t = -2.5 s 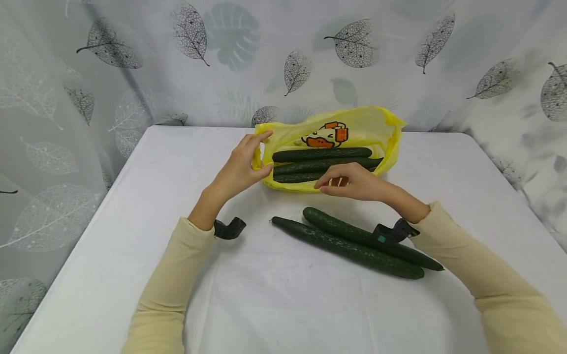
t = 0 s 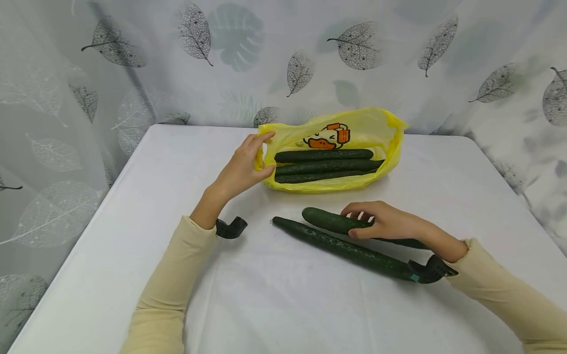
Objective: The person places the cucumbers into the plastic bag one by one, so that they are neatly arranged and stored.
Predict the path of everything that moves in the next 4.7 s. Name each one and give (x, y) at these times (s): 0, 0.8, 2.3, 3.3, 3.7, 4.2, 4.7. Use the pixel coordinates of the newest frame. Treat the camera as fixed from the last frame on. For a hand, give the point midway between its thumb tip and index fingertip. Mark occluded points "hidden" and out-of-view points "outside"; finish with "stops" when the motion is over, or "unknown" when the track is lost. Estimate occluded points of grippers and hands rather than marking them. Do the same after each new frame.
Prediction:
thick dark green cucumber: (369, 229) (369, 214) (340, 173) (323, 154) stops
right hand: (348, 226) (349, 215) (323, 177) (311, 157) (313, 150) (311, 148) (309, 148)

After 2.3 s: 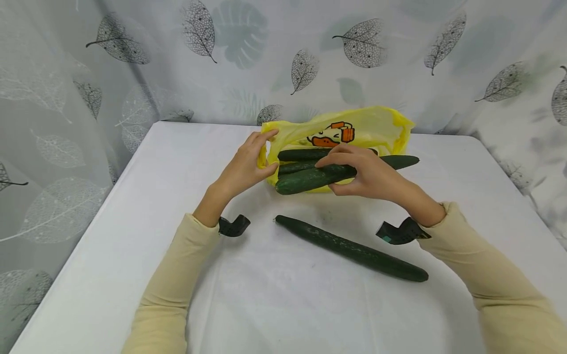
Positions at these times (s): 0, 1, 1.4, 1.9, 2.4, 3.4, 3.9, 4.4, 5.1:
thick dark green cucumber: (346, 172) (327, 153) (329, 147) (328, 146) (328, 148) stops
right hand: (328, 176) (315, 155) (317, 149) (315, 147) (313, 147) (316, 153) (318, 149) (321, 147) (318, 169)

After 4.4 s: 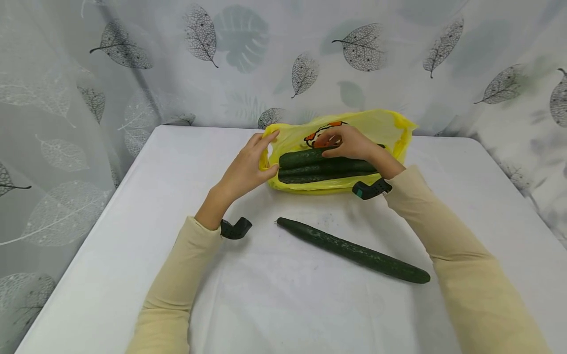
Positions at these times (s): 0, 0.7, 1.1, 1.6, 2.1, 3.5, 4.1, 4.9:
long slender dark green cucumber: (353, 252) (353, 252) (353, 252) (353, 252) (354, 252) (351, 245) (352, 231) (344, 186)
right hand: (322, 149) (318, 171) (320, 188) (328, 214) (339, 244) (344, 246) (349, 234) (342, 188)

